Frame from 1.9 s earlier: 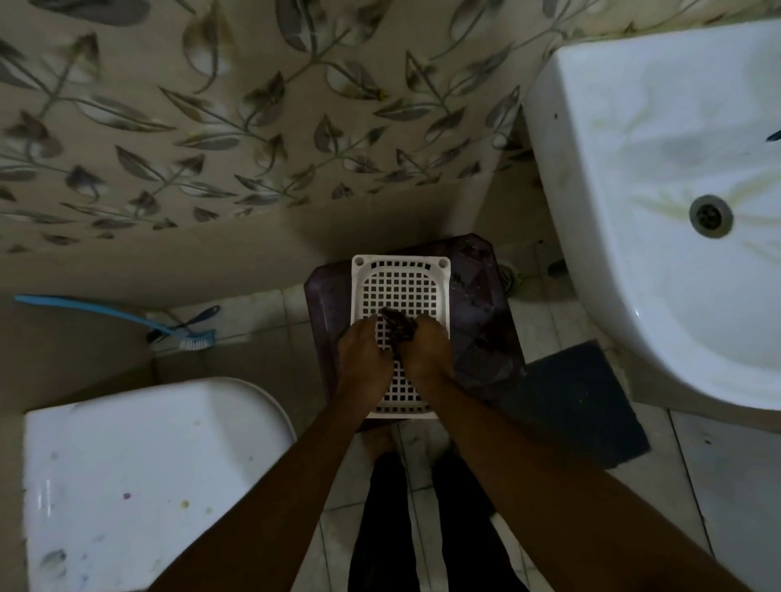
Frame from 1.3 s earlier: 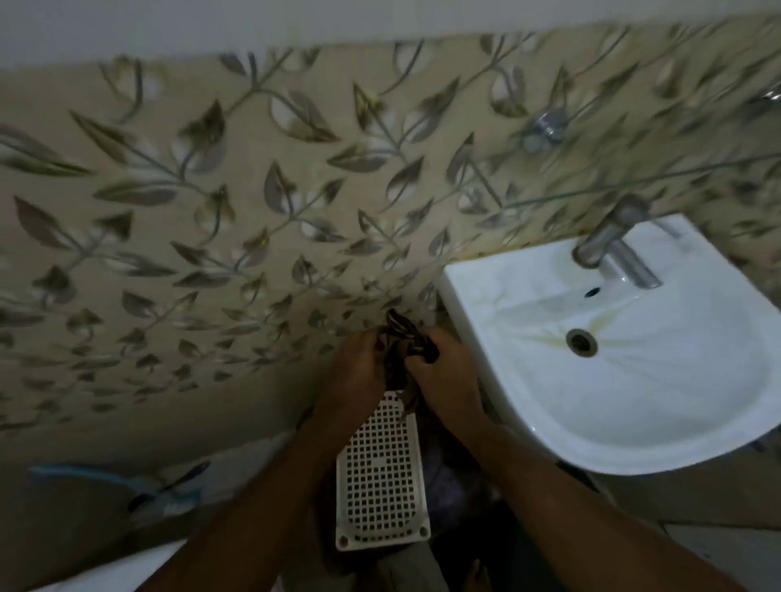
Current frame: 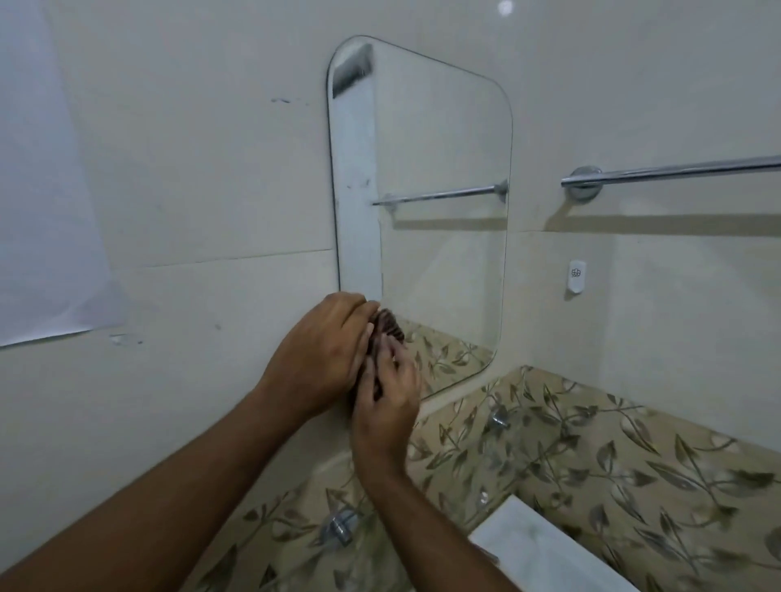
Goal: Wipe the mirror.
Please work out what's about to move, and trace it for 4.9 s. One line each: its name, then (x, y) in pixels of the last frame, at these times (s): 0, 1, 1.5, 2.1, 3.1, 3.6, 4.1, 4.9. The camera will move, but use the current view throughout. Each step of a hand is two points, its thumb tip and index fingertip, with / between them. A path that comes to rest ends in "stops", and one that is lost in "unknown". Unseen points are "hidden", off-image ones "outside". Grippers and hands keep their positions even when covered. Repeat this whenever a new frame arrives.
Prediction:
dark brown striped rag: (383, 334) (490, 308) (430, 339) (420, 299) (402, 276) (421, 248) (439, 223) (415, 183)
left hand: (366, 325)/(369, 306) (360, 336)/(377, 288) (368, 327)/(376, 286) (347, 320)/(339, 277) (346, 323)/(346, 275) (379, 313)/(342, 260) (356, 257)/(347, 222) (356, 258)/(354, 226)
right hand: (370, 361)/(383, 333) (482, 312)/(503, 300) (420, 350)/(445, 328) (415, 321)/(428, 289) (393, 297)/(411, 265) unknown

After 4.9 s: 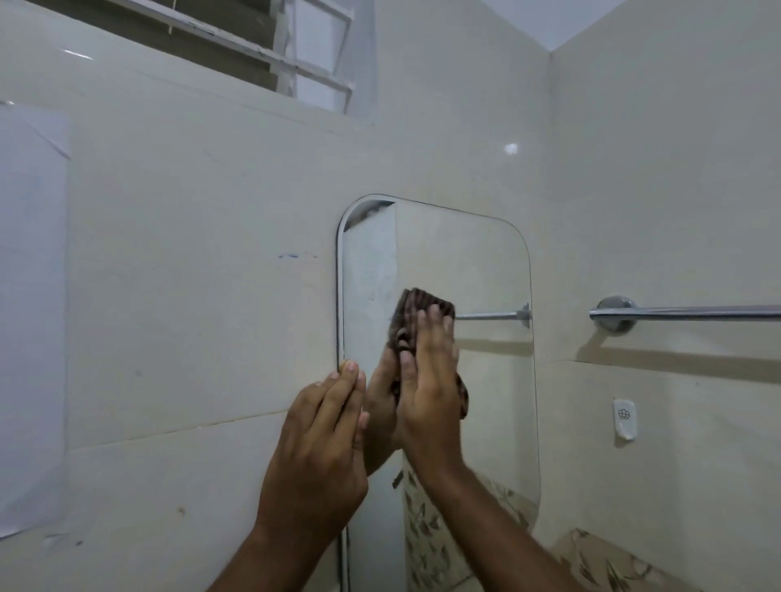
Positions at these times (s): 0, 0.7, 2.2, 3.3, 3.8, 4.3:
dark brown striped rag: (427, 327) (403, 290) (359, 295) (517, 272) (390, 277) (457, 269)
left hand: (359, 416)/(359, 376) (347, 333)/(341, 300) (316, 327)/(335, 331) (353, 327)/(348, 278) (353, 327)/(350, 285) (355, 329)/(352, 285)
right hand: (408, 351)/(425, 312) (390, 316)/(395, 273) (356, 332)/(347, 287) (513, 272)/(527, 250) (376, 303)/(385, 260) (451, 291)/(461, 257)

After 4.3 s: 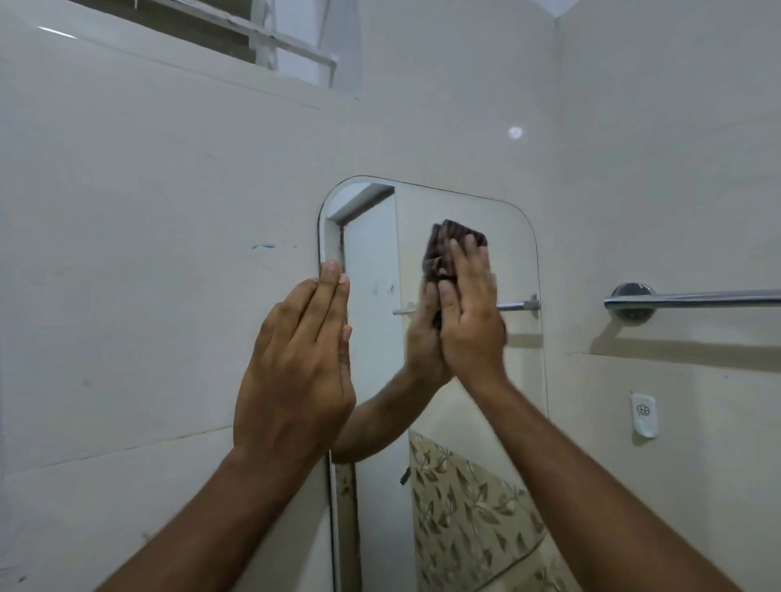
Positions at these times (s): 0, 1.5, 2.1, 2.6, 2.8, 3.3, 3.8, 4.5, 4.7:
dark brown striped rag: (456, 256) (419, 332) (531, 369) (372, 384) (362, 404) (475, 395) (538, 415) (367, 489) (404, 488)
left hand: (341, 326)/(337, 277) (326, 387)/(324, 330) (326, 390)/(320, 329) (326, 402)/(323, 347) (315, 434)/(317, 377) (312, 457)/(314, 392) (312, 455)/(313, 389) (311, 507)/(318, 448) (321, 528)/(319, 466)
right hand: (451, 281)/(461, 243) (411, 359)/(419, 316) (523, 370)/(546, 348) (345, 419)/(366, 370) (338, 449)/(355, 395) (464, 421)/(484, 384) (530, 422)/(554, 401) (344, 540)/(357, 481) (396, 532)/(404, 477)

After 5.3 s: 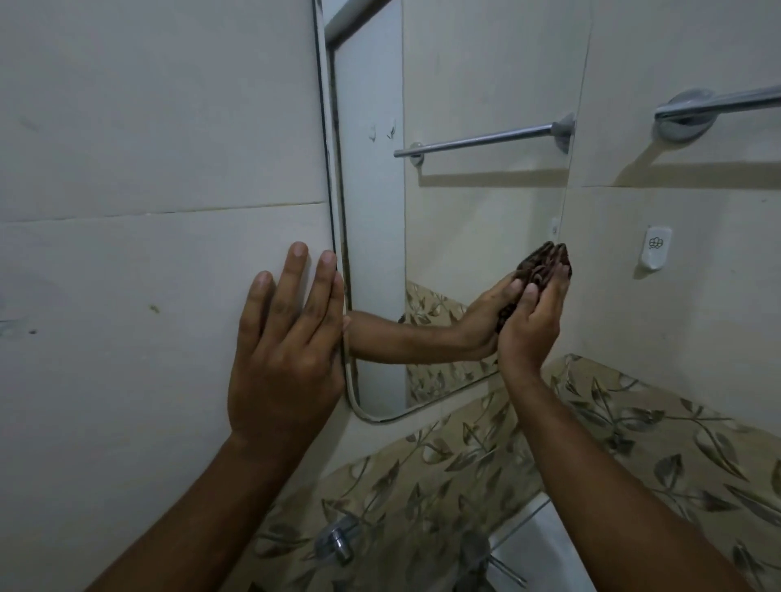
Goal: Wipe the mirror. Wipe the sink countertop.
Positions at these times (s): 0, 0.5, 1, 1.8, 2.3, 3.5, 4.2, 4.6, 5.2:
dark brown striped rag: (544, 276) (427, 333) (434, 358) (507, 337) (397, 376) (324, 551) (350, 359) (406, 427) (373, 428)
left hand: (330, 320)/(326, 266) (336, 334)/(335, 293) (342, 412)/(346, 378) (349, 411)/(341, 384) (345, 433)/(354, 392) (295, 512)/(333, 520) (309, 417)/(328, 384) (332, 424)/(344, 402) (349, 414)/(351, 418)
right hand: (535, 285)/(561, 267) (399, 361)/(431, 328) (423, 404)/(434, 358) (496, 345)/(525, 328) (377, 413)/(401, 361) (319, 552)/(319, 483) (372, 393)/(354, 356) (425, 452)/(411, 428) (373, 446)/(378, 394)

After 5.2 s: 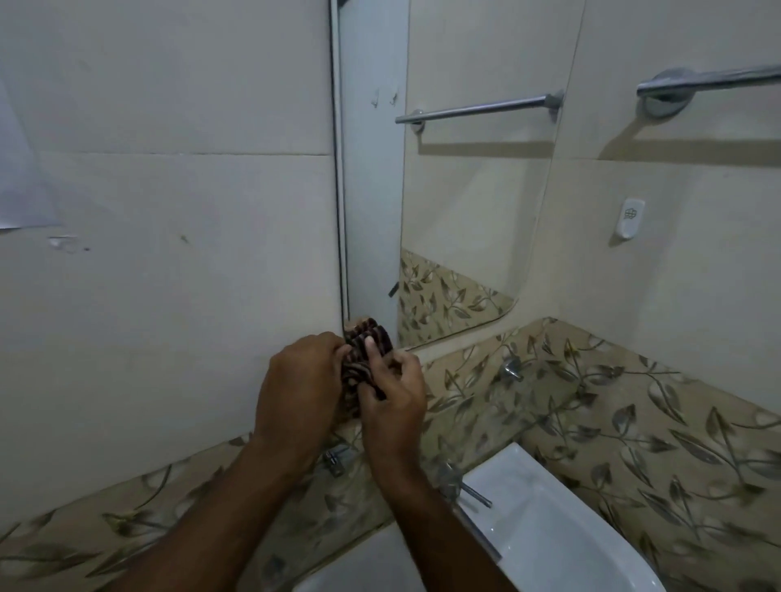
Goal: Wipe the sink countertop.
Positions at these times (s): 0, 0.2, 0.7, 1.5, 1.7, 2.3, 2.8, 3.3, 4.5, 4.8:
dark brown striped rag: (365, 363) (402, 349) (507, 313) (360, 373) (350, 431) (352, 498) (270, 526) (448, 431) (427, 425) (484, 396)
left hand: (345, 347)/(346, 351) (353, 358)/(350, 359) (351, 363)/(350, 364) (332, 367)/(344, 368) (262, 439)/(267, 420) (222, 581)/(226, 541) (235, 569)/(242, 526) (253, 552)/(257, 510) (398, 472)/(394, 445) (422, 464)/(414, 444)
right hand: (364, 379)/(370, 333) (401, 372)/(415, 332) (512, 317)/(515, 319) (356, 387)/(357, 383) (349, 410)/(346, 397) (314, 506)/(322, 450) (255, 560)/(256, 517) (429, 437)/(435, 415) (430, 439)/(423, 415) (484, 406)/(481, 386)

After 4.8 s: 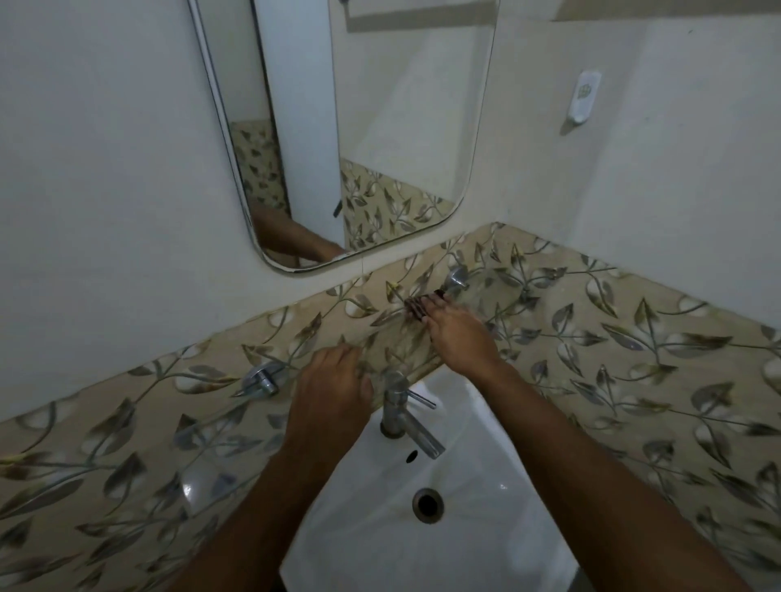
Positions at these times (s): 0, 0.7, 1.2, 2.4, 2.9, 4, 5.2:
dark brown striped rag: (428, 306) (495, 277) (467, 296) (239, 471) (358, 411) (295, 470) (365, 369)
left hand: (361, 376)/(353, 358) (346, 368)/(341, 357) (255, 389)/(256, 376) (165, 483)/(178, 464) (204, 519)/(191, 488) (227, 475)/(221, 454) (330, 393)/(321, 391)
right hand: (427, 316)/(426, 297) (482, 288)/(500, 272) (460, 301)/(470, 295) (242, 501)/(209, 469) (366, 409)/(383, 390) (311, 460)/(292, 432) (377, 368)/(356, 353)

